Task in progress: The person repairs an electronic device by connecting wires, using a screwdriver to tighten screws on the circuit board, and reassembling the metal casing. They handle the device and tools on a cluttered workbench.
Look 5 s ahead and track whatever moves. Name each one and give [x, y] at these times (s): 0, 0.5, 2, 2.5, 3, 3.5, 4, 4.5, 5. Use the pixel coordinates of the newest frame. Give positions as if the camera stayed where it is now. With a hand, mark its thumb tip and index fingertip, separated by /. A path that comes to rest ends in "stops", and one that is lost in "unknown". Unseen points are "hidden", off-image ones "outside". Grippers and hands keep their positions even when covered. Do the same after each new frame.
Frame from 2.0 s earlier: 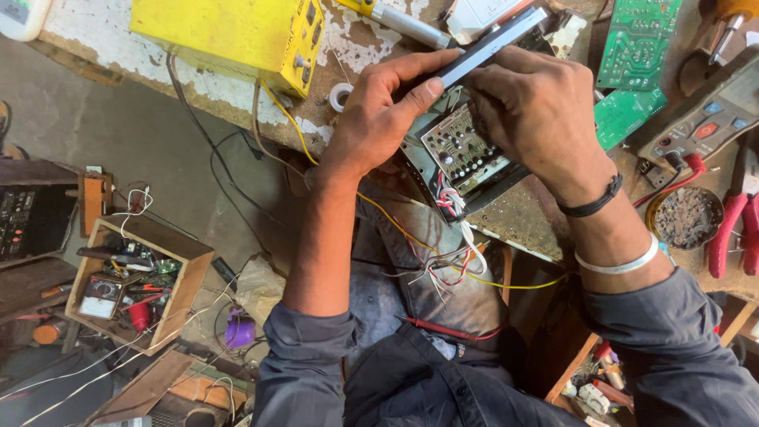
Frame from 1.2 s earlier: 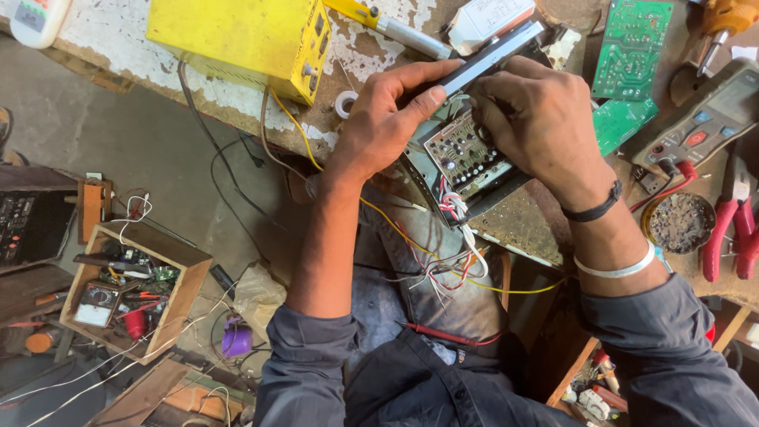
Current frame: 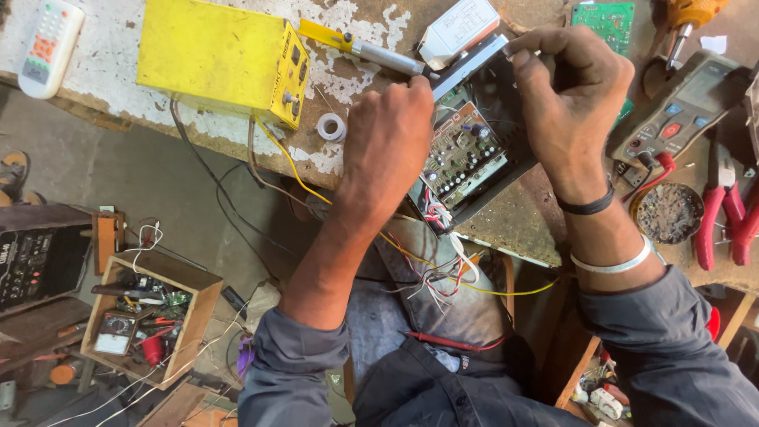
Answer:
open metal device chassis with circuit board: [472, 139] [480, 142] [475, 141] [479, 139] [477, 139] [474, 137] [470, 137] [466, 145] [478, 166]
long screwdriver with blue handle: hidden [624, 201] [614, 218] [618, 214] [617, 212] [612, 197] [602, 210] [684, 181] [632, 129]
left hand: [419, 103]/[416, 104] [446, 110]/[433, 96] [440, 114]/[444, 66] [440, 113]/[443, 71] [442, 113]/[442, 68] [439, 112]/[441, 79] [435, 110]/[438, 78] [443, 123]/[452, 82] [435, 143]/[442, 99]
right hand: [530, 55]/[520, 52] [626, 226]/[667, 193] [698, 315]/[707, 285] [705, 312]/[713, 277] [698, 306]/[713, 280] [717, 293]/[706, 282] [701, 286]/[658, 290] [725, 291]/[743, 272] [657, 207]/[686, 195]

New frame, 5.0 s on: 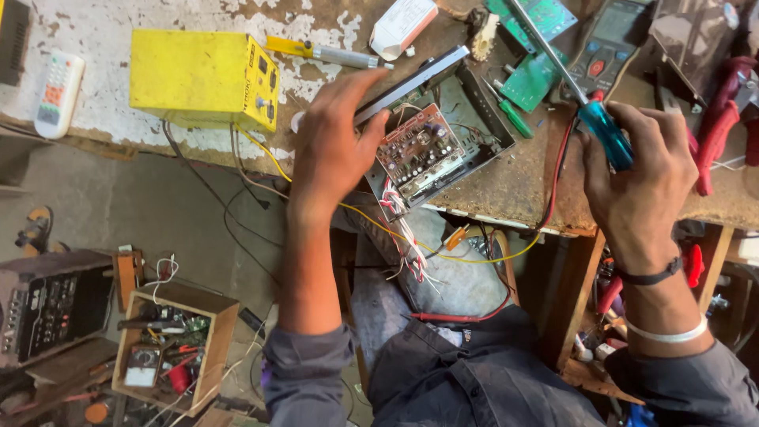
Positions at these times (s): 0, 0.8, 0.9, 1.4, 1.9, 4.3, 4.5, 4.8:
long screwdriver with blue handle: [567, 78] [534, 130] stops
left hand: [383, 118]/[379, 78] [316, 292]/[309, 282] [323, 306]/[315, 296] [347, 312]/[339, 297] [342, 292]/[335, 286] [438, 106]/[441, 97] unknown
right hand: [596, 141]/[616, 122] [570, 172]/[568, 149] [583, 191]/[582, 165] [642, 315]/[641, 302] [623, 298]/[625, 292] [630, 294]/[629, 283] stops

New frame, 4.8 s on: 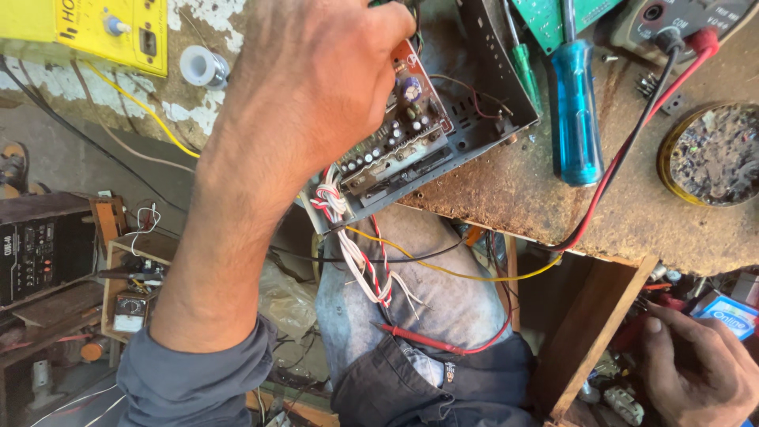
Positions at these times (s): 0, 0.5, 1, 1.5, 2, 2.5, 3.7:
open metal device chassis with circuit board: [389, 103] [389, 103] [389, 103] [389, 103] [403, 99] [400, 94] [392, 87]
right hand: [656, 321]/[659, 312] [655, 320]/[660, 312] [659, 321]/[663, 312] [675, 326]/[680, 317] [483, 101]/[478, 30] [438, 89]/[449, 34] [435, 94]/[458, 28]

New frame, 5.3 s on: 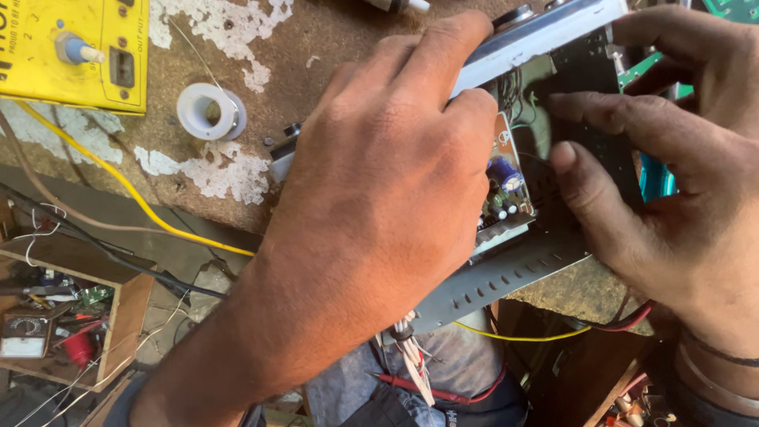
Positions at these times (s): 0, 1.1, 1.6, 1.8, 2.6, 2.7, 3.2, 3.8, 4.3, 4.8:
open metal device chassis with circuit board: [484, 166] [468, 179] stops
right hand: [565, 151]/[570, 101] [559, 124]/[566, 112] [537, 134]/[551, 120] [555, 138]/[563, 133] [541, 142]/[557, 129] [545, 137]/[557, 128] [541, 130]/[554, 132] [561, 128]/[569, 131] [602, 170]/[587, 132] [616, 192]/[581, 124]

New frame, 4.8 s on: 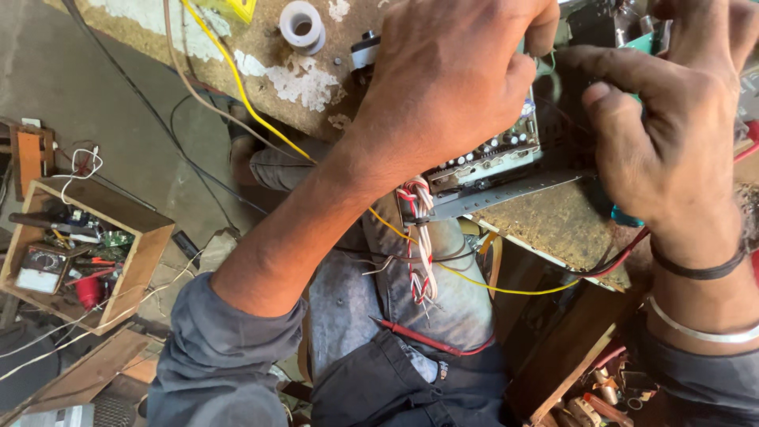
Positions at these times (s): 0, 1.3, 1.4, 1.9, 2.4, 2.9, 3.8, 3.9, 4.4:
open metal device chassis with circuit board: [492, 107] [504, 96] [505, 101] [509, 98] [485, 92] [466, 81] [485, 104] stops
black vented metal cover with stickers: hidden hidden hidden hidden outside outside [491, 92] [514, 68] [624, 120]
left hand: [524, 54]/[537, 31] [515, 40]/[526, 34] [528, 21]/[540, 13] [361, 173]/[358, 150] [386, 186]/[421, 189] [403, 178]/[421, 185] [400, 149]/[423, 141] [397, 138]/[417, 125] [398, 153]/[420, 124]
right hand: [608, 115]/[585, 62] [612, 109]/[568, 64] [615, 105]/[570, 62] [693, 41]/outside outside outside [541, 121]/[521, 104] [608, 140]/[590, 106] [692, 162]/[701, 162]

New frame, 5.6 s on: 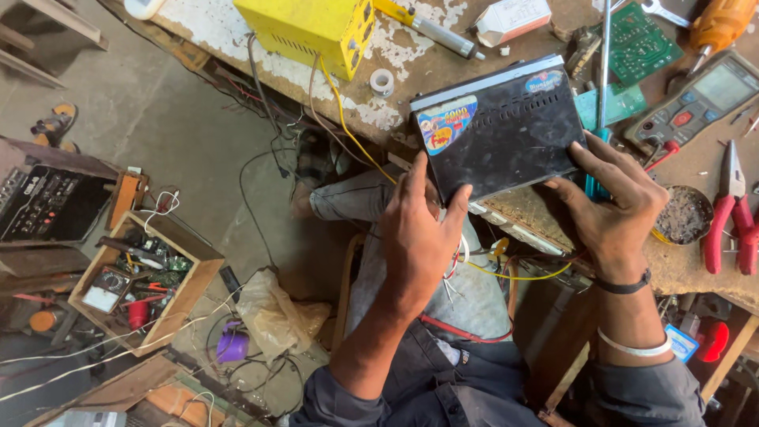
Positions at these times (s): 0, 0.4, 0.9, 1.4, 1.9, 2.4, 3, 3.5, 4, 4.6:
open metal device chassis with circuit board: [493, 128] [493, 132] [492, 131] [507, 129] [502, 129] [503, 131] [532, 118] [532, 119] [512, 118] [512, 118]
black vented metal cover with stickers: [500, 134] [503, 137] [503, 135] [508, 138] [509, 136] [509, 137] [512, 131] [511, 130] [520, 129] [520, 186]
left hand: [470, 185]/[424, 148] [474, 192]/[427, 148] [479, 195]/[429, 148] [491, 202]/[435, 148] [490, 201]/[435, 153] [459, 211]/[447, 167] [461, 204]/[452, 166] [458, 206]/[454, 165] [464, 208]/[456, 169] [475, 221]/[423, 138]
right hand: [548, 183]/[580, 150] [548, 177]/[584, 146] [547, 175]/[580, 144] [553, 175]/[587, 145] [554, 176]/[586, 144] [546, 176]/[587, 135] [592, 165]/[594, 140] [598, 156]/[595, 142] [608, 153]/[614, 160] [623, 177]/[621, 182]

